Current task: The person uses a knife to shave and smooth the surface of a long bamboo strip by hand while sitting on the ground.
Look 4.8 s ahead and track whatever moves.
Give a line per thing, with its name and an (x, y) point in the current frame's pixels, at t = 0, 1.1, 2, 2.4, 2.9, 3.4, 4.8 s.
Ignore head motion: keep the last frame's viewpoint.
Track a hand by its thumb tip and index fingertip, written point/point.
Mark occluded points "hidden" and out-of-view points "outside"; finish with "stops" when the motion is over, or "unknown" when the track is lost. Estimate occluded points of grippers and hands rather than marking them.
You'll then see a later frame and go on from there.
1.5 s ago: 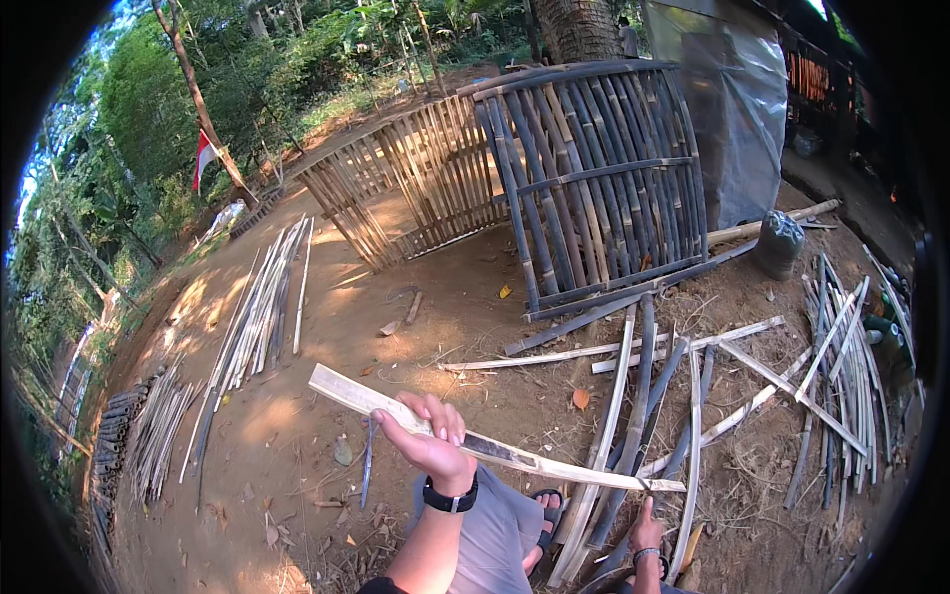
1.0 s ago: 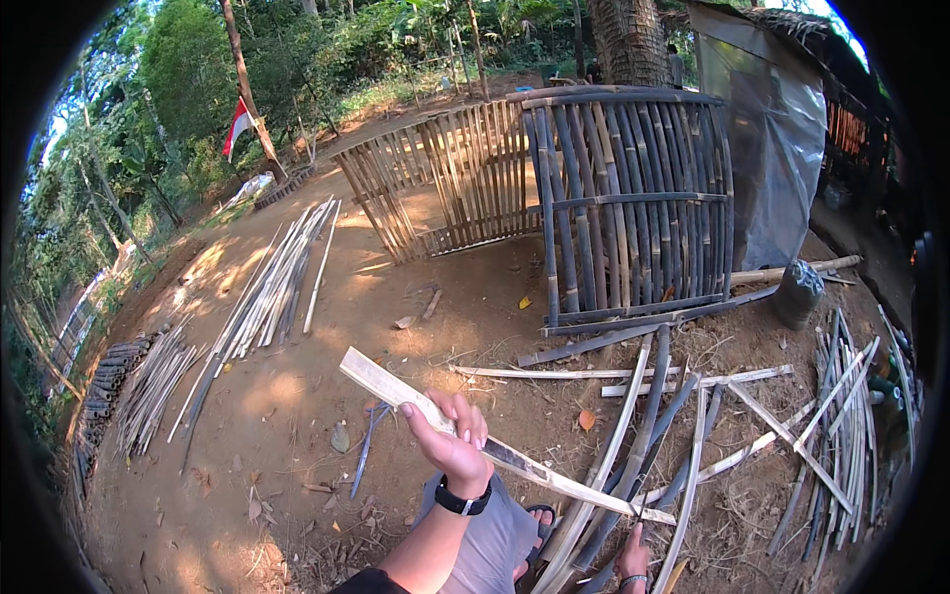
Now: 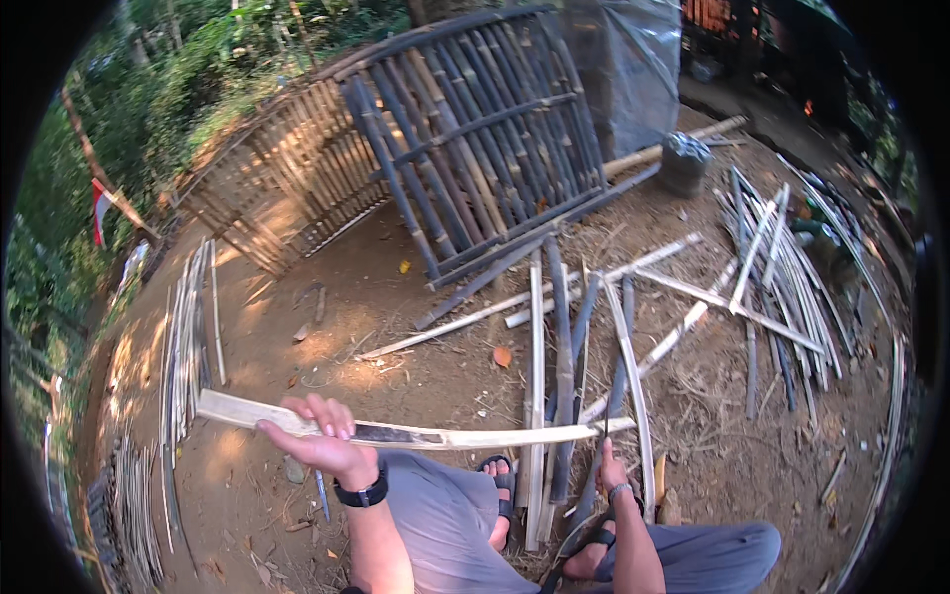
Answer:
long pale bamboo strip with dark marks: (445, 440) (451, 446) (459, 446) (465, 448) (464, 467) (483, 488) (587, 507)
curved knife with yellow handle: (606, 431) (602, 434) (610, 433) (623, 432) (820, 480) (737, 462) (714, 494)
left hand: (254, 424)/(302, 420) (248, 416)/(295, 415) (241, 421)/(289, 422) (242, 430)/(294, 426) (192, 532)/(217, 524) (224, 478)/(245, 483) (636, 513)/(646, 468)
right hand: (610, 440)/(598, 475) (624, 443)/(617, 475) (615, 437)/(615, 465) (625, 434)/(632, 453) (778, 475)/(772, 486) (712, 459)/(701, 466) (718, 502)/(718, 514)

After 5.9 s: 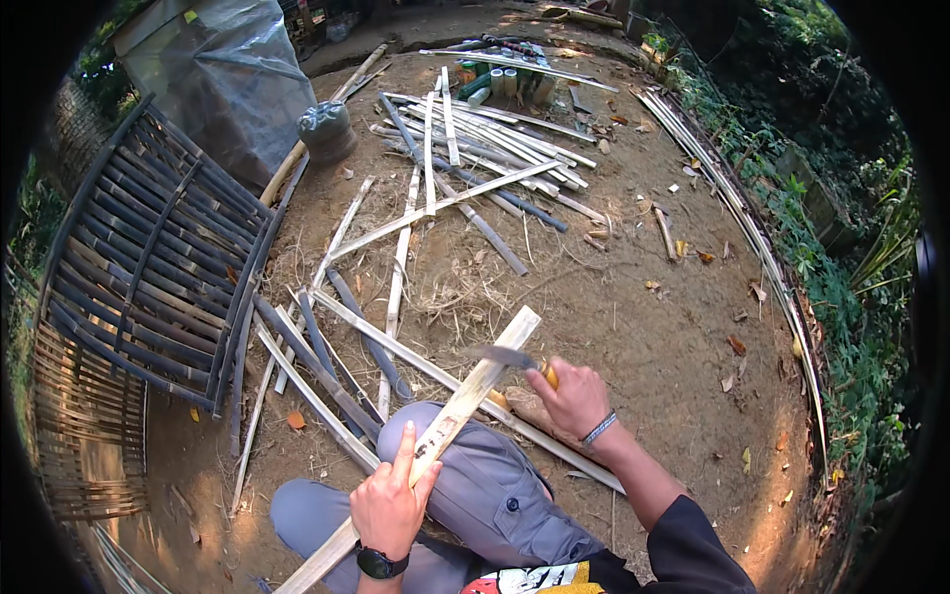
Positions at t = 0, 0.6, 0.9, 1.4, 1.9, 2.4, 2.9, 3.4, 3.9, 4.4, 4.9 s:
curved knife with yellow handle: (531, 365) (553, 337) (536, 355) (536, 356) (539, 349) (524, 370) (511, 387) (533, 356) (538, 343) stops
right hand: (531, 368)/(558, 380) (539, 358)/(560, 376) (526, 373)/(553, 389) (525, 379)/(550, 391) (534, 362)/(554, 385) (523, 377)/(552, 392) (517, 390)/(544, 403) (523, 376)/(547, 393) (525, 366)/(550, 385) (530, 360)/(552, 379) (531, 359)/(557, 375)

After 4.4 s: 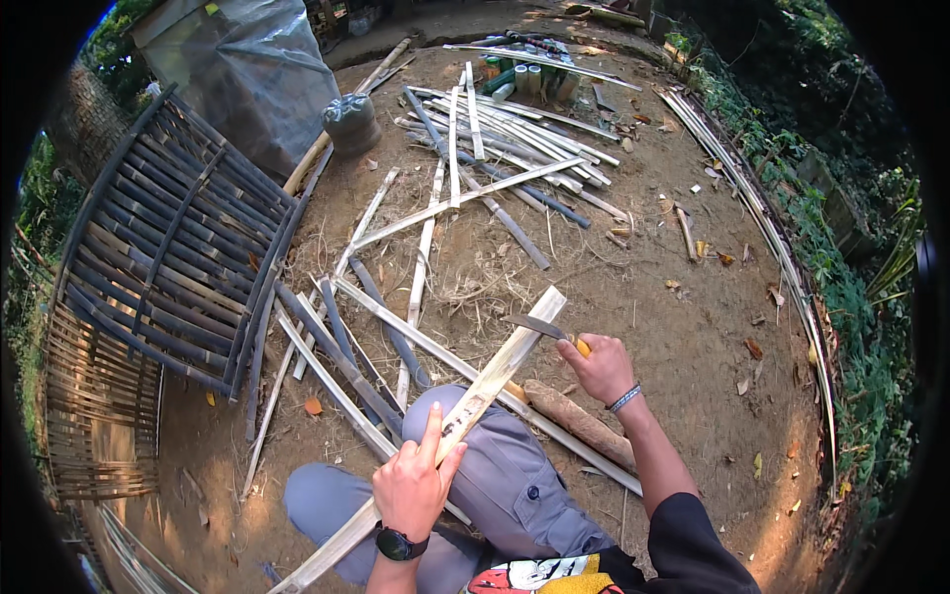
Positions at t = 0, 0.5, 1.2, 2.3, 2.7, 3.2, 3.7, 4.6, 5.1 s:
long pale bamboo strip with dark marks: (408, 478) (407, 479) (410, 476) (411, 477) (416, 477) (414, 475) (417, 481) (404, 513) (201, 450)
curved knife with yellow handle: (561, 336) (560, 336) (532, 382) (542, 366) (620, 322) (551, 363) (624, 326) (551, 331) (481, 389)
left hand: (460, 450)/(432, 410) (462, 448)/(435, 407) (465, 449)/(438, 408) (463, 447)/(437, 407) (468, 451)/(442, 408) (460, 448)/(437, 408) (469, 456)/(442, 410) (386, 572)/(381, 519) (123, 503)/(143, 493)
right hand: (548, 352)/(570, 371) (550, 350)/(574, 368) (540, 377)/(568, 388) (553, 354)/(580, 370) (615, 328)/(621, 361) (545, 372)/(572, 389) (617, 337)/(610, 361) (504, 356)/(510, 365) (444, 440)/(452, 447)

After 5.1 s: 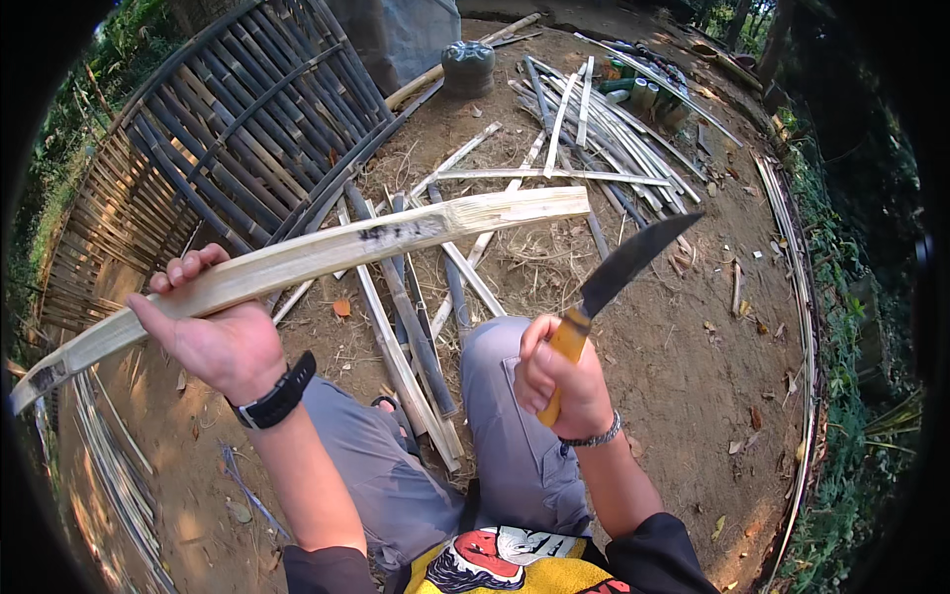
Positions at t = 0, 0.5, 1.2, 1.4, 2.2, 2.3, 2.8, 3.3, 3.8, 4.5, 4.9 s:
long pale bamboo strip with dark marks: (260, 273) (244, 314) (224, 277) (238, 256) (308, 284) (313, 284) (312, 273) (345, 254) (328, 277) (330, 425) (325, 428)
curved knife with yellow handle: (588, 307) (656, 259) (430, 261) (411, 268) (492, 253) (496, 248) (373, 322) (414, 274) (470, 245) (382, 446) (408, 407)
left hand: (132, 301)/(166, 295) (152, 368)/(177, 331) (223, 292)/(251, 245) (249, 272)/(289, 221) (171, 316)/(209, 271) (172, 318)/(210, 309) (188, 321)/(233, 338) (193, 315)/(237, 341) (180, 337)/(221, 359) (203, 465)/(239, 487) (211, 511)/(235, 466)
right hand: (539, 343)/(535, 357) (600, 261)/(583, 254) (395, 291)/(416, 252) (405, 298)/(423, 233) (507, 266)/(508, 236) (508, 265)/(508, 235) (383, 341)/(397, 333) (418, 287)/(440, 285) (473, 264)/(486, 278) (392, 462)/(402, 453) (415, 424)/(433, 422)

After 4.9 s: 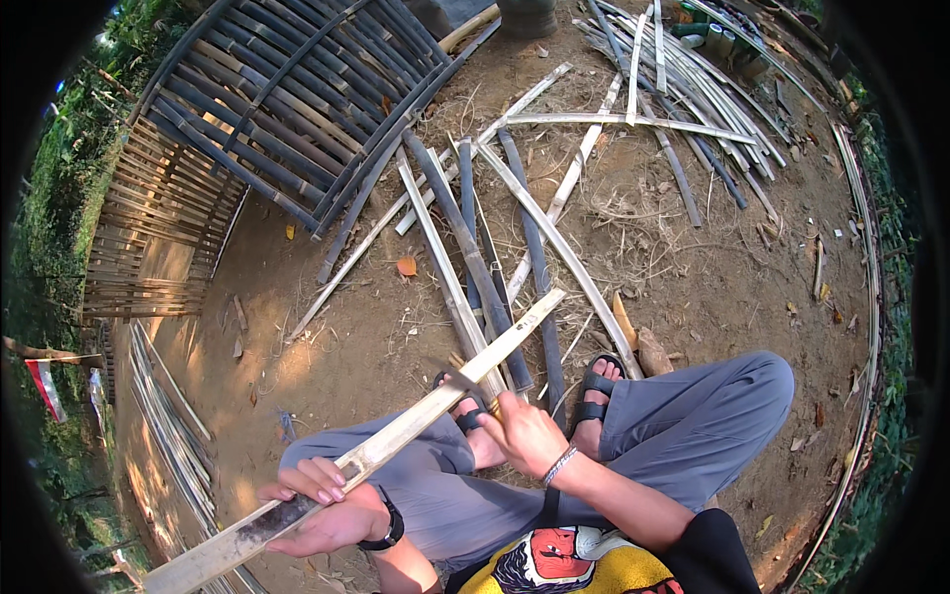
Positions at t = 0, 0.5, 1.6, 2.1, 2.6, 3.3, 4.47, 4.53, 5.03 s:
long pale bamboo strip with dark marks: (386, 441) (378, 425) (382, 440) (390, 444) (386, 435) (389, 431) (396, 460) stops
curved knife with yellow handle: (479, 395) (481, 399) (509, 373) (486, 401) (529, 359) (535, 347) (482, 425) (458, 463) (511, 400)
left hand: (261, 542)/(283, 493) (260, 524)/(255, 455) (291, 530)/(285, 467) (299, 542)/(293, 476) (286, 524)/(283, 462) (285, 527)/(282, 464) (327, 562)/(321, 499) stops
right hand: (487, 416)/(507, 410) (494, 423)/(503, 398) (521, 400)/(529, 389) (509, 432)/(516, 418) (540, 385)/(546, 377) (548, 378)/(550, 370) (499, 470)/(507, 443) (494, 476)/(501, 449) (518, 448)/(528, 430)

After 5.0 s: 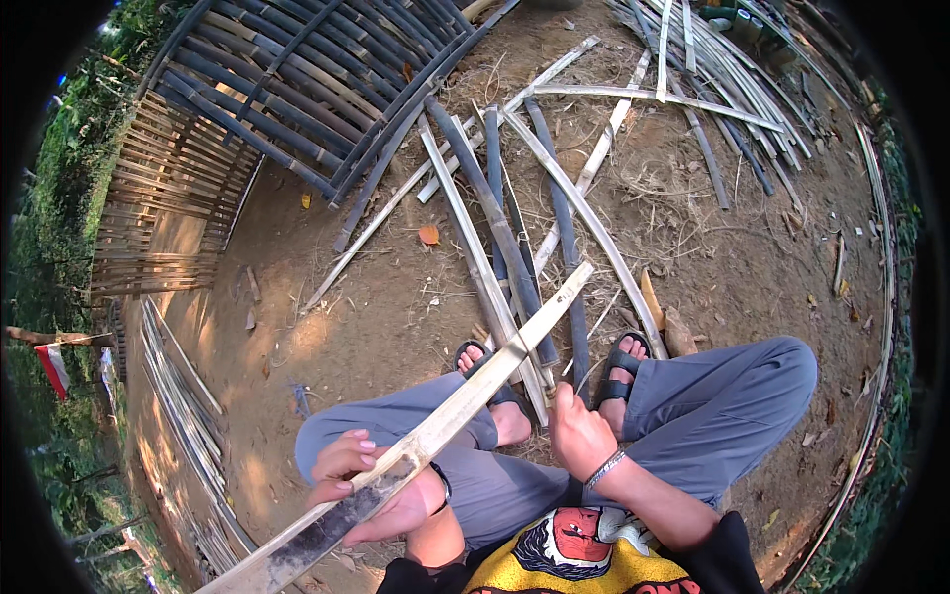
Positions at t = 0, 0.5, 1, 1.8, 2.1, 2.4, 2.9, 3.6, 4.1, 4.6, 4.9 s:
curved knife with yellow handle: (542, 374) (526, 387) (519, 392) (529, 371) (528, 376) (551, 345) (566, 320) (500, 382) (544, 372) (545, 365) (547, 361)
left hand: (353, 553)/(343, 482) (359, 559)/(351, 490) (348, 546)/(341, 482) (341, 543)/(334, 479) (338, 541)/(334, 479) (336, 540)/(332, 476) (328, 530)/(323, 467) (321, 537)/(324, 470) (333, 541)/(375, 493) (342, 548)/(388, 499) (345, 549)/(392, 500)
right hand: (547, 425)/(558, 406) (547, 426)/(557, 407) (551, 412)/(558, 395) (553, 404)/(555, 387) (555, 398)/(559, 380) (570, 370)/(573, 359) (581, 351)/(583, 343) (548, 415)/(547, 383) (559, 405)/(567, 391) (557, 408)/(564, 392) (564, 400)/(569, 383)

